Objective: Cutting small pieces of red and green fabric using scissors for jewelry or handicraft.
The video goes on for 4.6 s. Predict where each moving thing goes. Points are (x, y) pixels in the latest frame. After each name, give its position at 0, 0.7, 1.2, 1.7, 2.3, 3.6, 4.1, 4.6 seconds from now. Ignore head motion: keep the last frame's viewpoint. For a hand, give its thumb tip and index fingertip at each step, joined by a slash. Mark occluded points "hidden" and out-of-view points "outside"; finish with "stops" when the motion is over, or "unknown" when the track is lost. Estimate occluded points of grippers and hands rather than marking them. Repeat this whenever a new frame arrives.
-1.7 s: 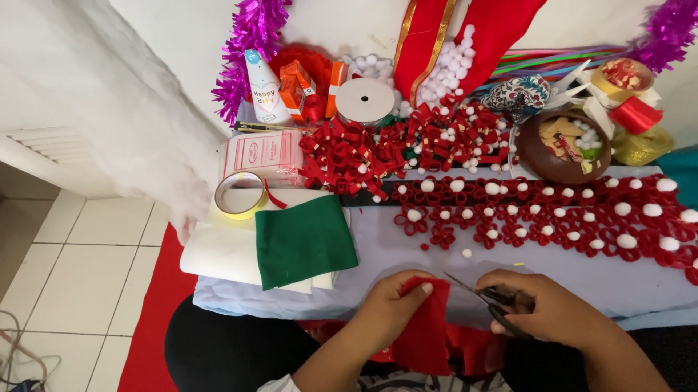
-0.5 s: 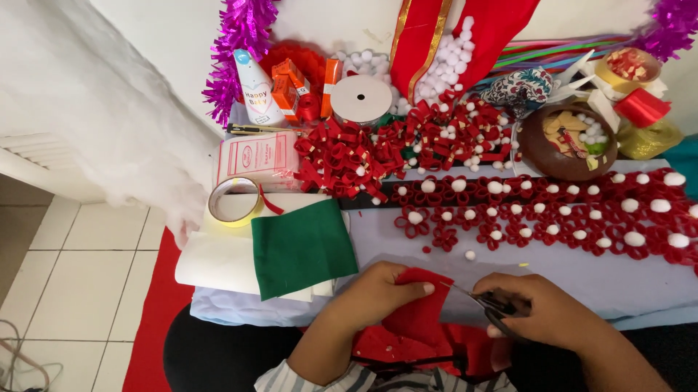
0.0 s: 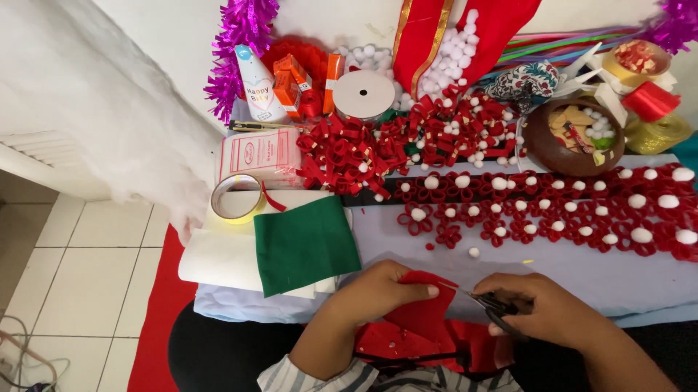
black-handled scissors: (487, 304) (486, 300) (476, 303) (472, 302) (481, 298) (483, 295) (478, 298) (476, 297)
left hand: (438, 290)/(441, 299) (436, 289)/(436, 299) (440, 298)/(440, 309) (440, 298)/(442, 308) (436, 284)/(439, 302) (429, 269)/(441, 289) (436, 277)/(430, 303) (435, 278)/(434, 302)
right hand: (487, 327)/(472, 298) (491, 316)/(472, 294) (477, 329)/(464, 300) (473, 326)/(461, 298) (483, 324)/(469, 294) (484, 315)/(469, 289) (477, 321)/(463, 292) (479, 313)/(461, 291)

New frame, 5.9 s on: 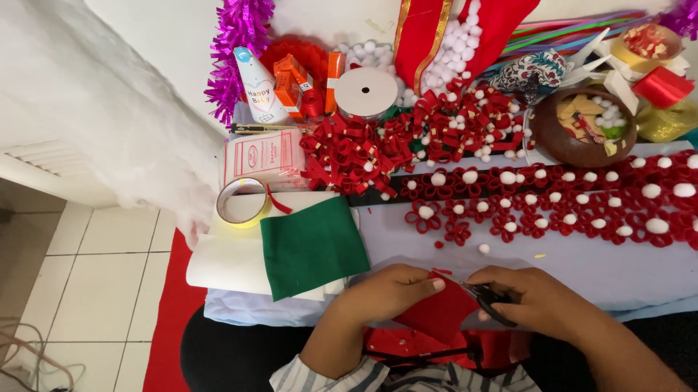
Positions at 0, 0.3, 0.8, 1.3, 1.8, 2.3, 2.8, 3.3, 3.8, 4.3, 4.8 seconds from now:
red felt rectangle: (438, 309) (437, 305) (449, 299) (448, 304) (461, 305) (465, 279) (444, 258) (445, 260) (480, 263) (453, 272) (454, 263)
black-handled scissors: (480, 293) (482, 288) (507, 267) (514, 259) (531, 258) (539, 271) (514, 278) (528, 269) (558, 253) (514, 274) (530, 268)
left hand: (443, 281)/(414, 299) (442, 277)/(412, 297) (447, 269)/(427, 297) (447, 292)/(461, 288) (457, 296)/(463, 297) (450, 277)/(460, 272) (431, 258)/(438, 239) (430, 260)/(406, 213) (491, 317)/(473, 251) (465, 286)/(466, 247) (448, 283)/(449, 240)
right hand: (481, 312)/(466, 290) (482, 309)/(469, 281) (486, 287)/(497, 246) (488, 273)/(505, 237) (504, 276)/(523, 237) (523, 273)/(528, 236) (505, 297)/(494, 255) (518, 288)/(513, 253) (520, 268)/(542, 235) (493, 291)/(505, 255) (507, 284)/(523, 251)

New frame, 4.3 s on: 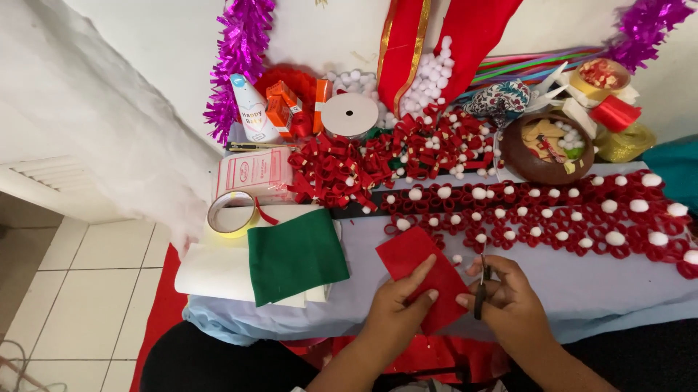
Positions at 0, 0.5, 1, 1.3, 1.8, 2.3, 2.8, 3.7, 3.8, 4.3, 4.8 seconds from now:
red felt rectangle: (423, 278) (423, 269) (424, 273) (422, 269) (409, 275) (374, 257) (389, 259) (385, 258) (386, 258) (392, 263) (398, 267)
black-handled scissors: (482, 282) (496, 276) (492, 277) (502, 276) (474, 297) (443, 326) (447, 315) (448, 309) (449, 310) (452, 311) (453, 305)
left hand: (433, 291)/(435, 255) (417, 287)/(420, 248) (420, 287)/(414, 241) (412, 280)/(405, 240) (410, 278)/(410, 249) (386, 265)/(371, 225) (396, 276)/(381, 223) (394, 274)/(378, 223) (393, 275)/(377, 222) (401, 279)/(390, 226) (405, 283)/(395, 230)
right hand: (463, 298)/(474, 264) (474, 291)/(489, 259) (471, 299)/(484, 263) (481, 292)/(495, 259) (456, 313)/(465, 276) (435, 343)/(430, 324) (437, 337)/(433, 317) (439, 328)/(434, 312) (439, 327)/(435, 311) (440, 326)/(436, 311) (441, 324)/(434, 304)

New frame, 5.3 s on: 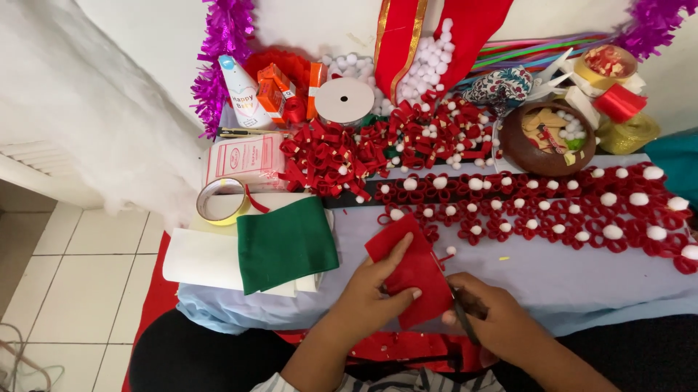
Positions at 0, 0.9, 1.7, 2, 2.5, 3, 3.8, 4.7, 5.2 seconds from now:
red felt rectangle: (410, 271) (416, 278) (411, 270) (419, 265) (443, 268) (442, 329) (382, 255) (427, 284) (426, 282)
black-handled scissors: (455, 298) (459, 298) (471, 286) (486, 279) (538, 254) (479, 286) (452, 292) (463, 294) (461, 293)
left hand: (416, 289)/(410, 234) (424, 298)/(417, 239) (414, 285)/(409, 233) (419, 288)/(412, 229) (411, 285)/(397, 242) (438, 330)/(443, 330) (390, 261)/(371, 219) (433, 301)/(422, 244) (433, 298)/(419, 240)
right hand: (441, 310)/(432, 292) (446, 311)/(442, 292) (455, 298)/(451, 277) (456, 296)/(474, 262) (498, 266)/(534, 240) (454, 303)/(462, 270) (438, 310)/(438, 286) (447, 298)/(442, 275) (444, 298)/(445, 279)

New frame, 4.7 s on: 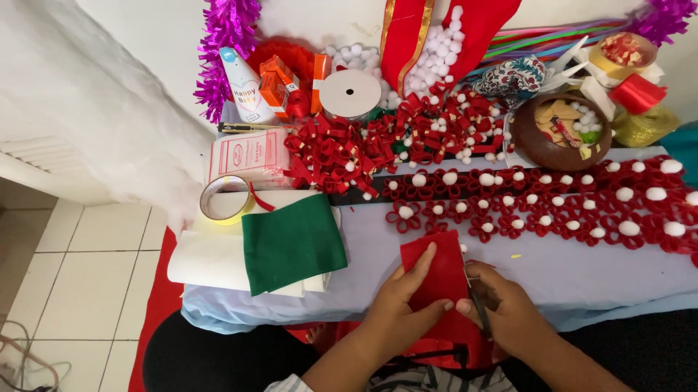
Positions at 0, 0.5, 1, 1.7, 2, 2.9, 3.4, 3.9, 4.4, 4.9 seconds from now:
red felt rectangle: (438, 285) (438, 283) (442, 287) (438, 286) (439, 286) (438, 286) (421, 291) stops
left hand: (445, 302)/(433, 243) (446, 299)/(430, 240) (448, 305)/(437, 245) (445, 302)/(432, 244) (447, 302)/(434, 245) (444, 298)/(433, 245) (418, 285)/(437, 270) (423, 288)/(445, 276) (424, 287)/(443, 275) (421, 287)/(441, 271)
right hand: (459, 299)/(452, 274) (455, 298)/(455, 278) (459, 295)/(452, 275) (456, 298)/(451, 274) (455, 295)/(451, 274) (459, 292)/(456, 275) (485, 321)/(472, 290) stops

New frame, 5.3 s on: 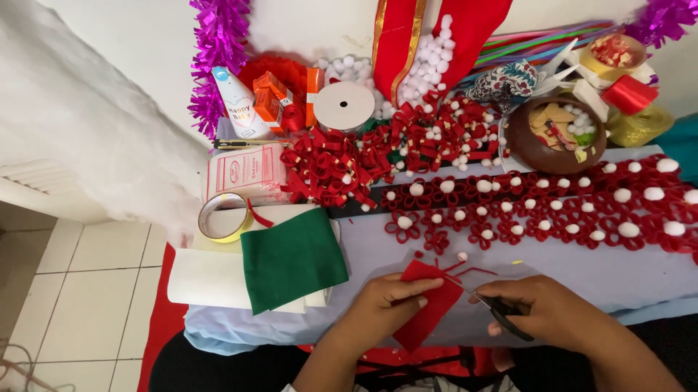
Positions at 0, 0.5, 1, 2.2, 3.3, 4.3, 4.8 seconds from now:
red felt rectangle: (425, 304) (432, 310) (430, 306) (432, 312) (435, 316) (434, 316) (413, 287)
black-handled scissors: (489, 303) (486, 308) (480, 302) (477, 304) (474, 305) (474, 304) (500, 269)
left hand: (423, 297)/(441, 282) (426, 306)/(448, 292) (425, 300)/(445, 286) (428, 310)/(451, 293) (430, 318)/(457, 301) (430, 316)/(457, 299) (409, 282)/(414, 238)
right hand: (488, 324)/(472, 295) (481, 332)/(466, 302) (476, 322)/(459, 299) (468, 322)/(455, 304) (466, 332)/(459, 312) (465, 326)/(456, 308) (486, 289)/(481, 252)

